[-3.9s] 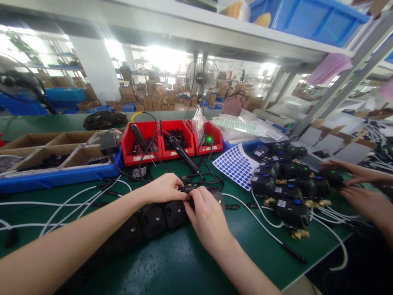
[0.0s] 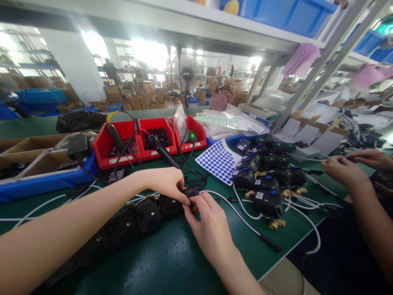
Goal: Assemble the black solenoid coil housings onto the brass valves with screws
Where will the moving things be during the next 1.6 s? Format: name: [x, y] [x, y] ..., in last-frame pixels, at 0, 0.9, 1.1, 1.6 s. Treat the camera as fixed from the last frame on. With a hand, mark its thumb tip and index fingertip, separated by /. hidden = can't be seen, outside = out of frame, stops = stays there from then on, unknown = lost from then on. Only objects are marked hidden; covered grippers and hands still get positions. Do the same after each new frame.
left hand: [189, 205]/[177, 200] [189, 201]/[177, 198] [188, 201]/[176, 198] [188, 189]/[177, 197]

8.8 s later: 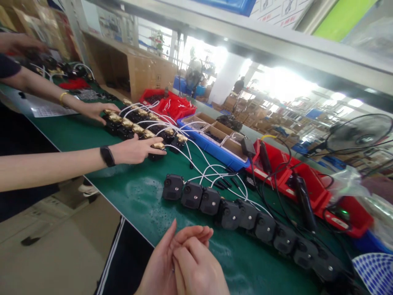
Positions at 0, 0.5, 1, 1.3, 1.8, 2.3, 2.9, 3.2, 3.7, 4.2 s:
handful of small silver screws: hidden hidden [148, 237] [143, 235] [129, 202] [143, 191] [146, 193] [136, 194] [142, 227] [156, 235]
small silver screw: hidden hidden hidden hidden [172, 194] [163, 184] [165, 184] stops
left hand: [183, 222]/[199, 230] [170, 211]/[183, 219] [159, 204]/[168, 206] [154, 206]/[162, 203] [130, 183]/[140, 176] [145, 171]/[154, 167] [150, 174]/[161, 171] [139, 176]/[147, 170] [147, 198]/[160, 196] [163, 204]/[173, 205]
right hand: [186, 252]/[171, 260] [172, 238]/[161, 237] unknown

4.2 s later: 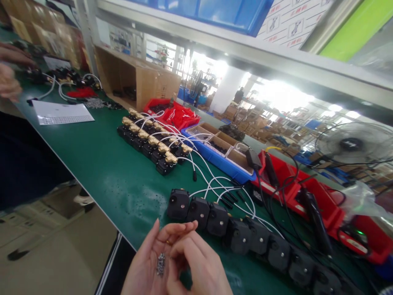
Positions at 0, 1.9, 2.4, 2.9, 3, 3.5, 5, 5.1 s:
handful of small silver screws: [161, 264] hidden [152, 271] [185, 275] [192, 272] [197, 264] hidden [185, 263]
right hand: [178, 261]/[171, 266] [197, 201]/[198, 210] unknown

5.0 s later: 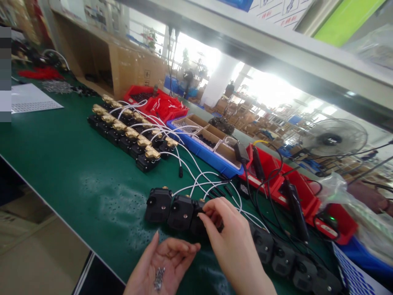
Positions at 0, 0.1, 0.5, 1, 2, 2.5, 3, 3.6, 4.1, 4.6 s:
handful of small silver screws: hidden [159, 278] [153, 271] [154, 268] [149, 273] [150, 271] [152, 270] [162, 281] [182, 291] [184, 286]
right hand: [208, 214]/[205, 220] [209, 216]/[206, 225] [219, 246]/[211, 250] [188, 269]/[177, 276] [202, 219]/[196, 223] [203, 217]/[200, 222] [201, 217]/[203, 211] [186, 288]/[172, 293] [193, 280]/[179, 287] [240, 250]/[238, 263]

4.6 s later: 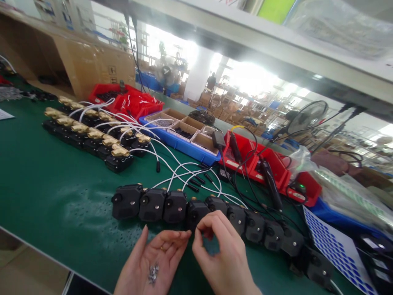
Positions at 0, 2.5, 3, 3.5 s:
handful of small silver screws: [153, 274] [154, 276] [164, 278] [180, 281]
small silver screw: [197, 229] hidden [193, 212] [193, 212]
left hand: [160, 230]/[169, 231] [156, 231]/[169, 233] [167, 230]/[183, 240] [181, 230]/[202, 243]
right hand: [205, 229]/[201, 240] [199, 215]/[205, 215] [196, 265]/[186, 269] [195, 269]/[178, 264]

